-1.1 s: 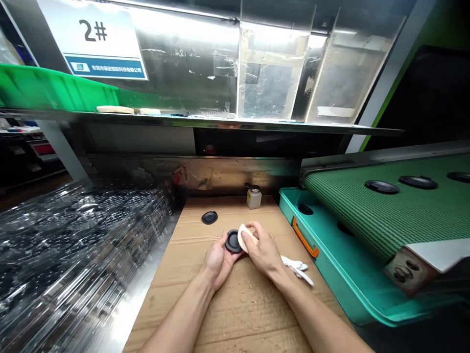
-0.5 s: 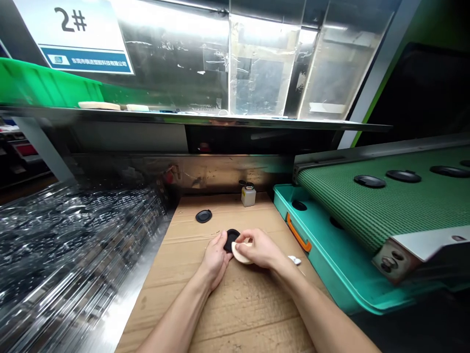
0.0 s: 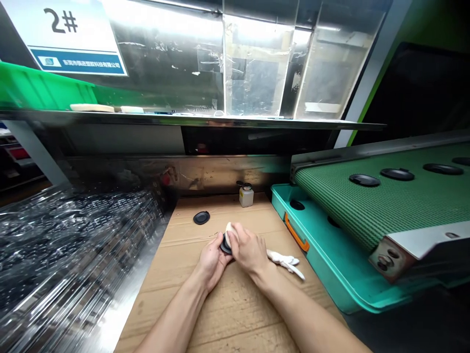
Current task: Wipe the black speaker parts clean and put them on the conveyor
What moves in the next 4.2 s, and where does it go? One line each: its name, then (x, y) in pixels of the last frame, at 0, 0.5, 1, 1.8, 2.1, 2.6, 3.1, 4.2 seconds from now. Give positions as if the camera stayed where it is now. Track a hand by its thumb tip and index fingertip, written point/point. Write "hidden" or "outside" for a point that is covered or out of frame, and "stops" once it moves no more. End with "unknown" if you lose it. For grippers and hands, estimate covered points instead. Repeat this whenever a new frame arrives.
round black speaker part: (228, 244) (228, 243) (226, 241) (228, 243) (222, 239) (228, 239) (225, 240) (213, 242)
round white wiping pad: (230, 234) (235, 229) (248, 227) (235, 236) (243, 233) (244, 234) (242, 236) (236, 237)
left hand: (225, 233)/(232, 232) (225, 234)/(231, 233) (220, 232)/(231, 233) (222, 233)/(230, 231) (216, 232)/(224, 229) (239, 246)/(222, 218) (237, 246)/(213, 217) (214, 231)/(213, 230)
right hand: (231, 232)/(232, 227) (232, 233)/(235, 231) (250, 224)/(251, 220) (233, 238)/(233, 233) (243, 230)/(244, 227) (242, 233)/(244, 231) (241, 234)/(244, 232) (238, 236)/(240, 229)

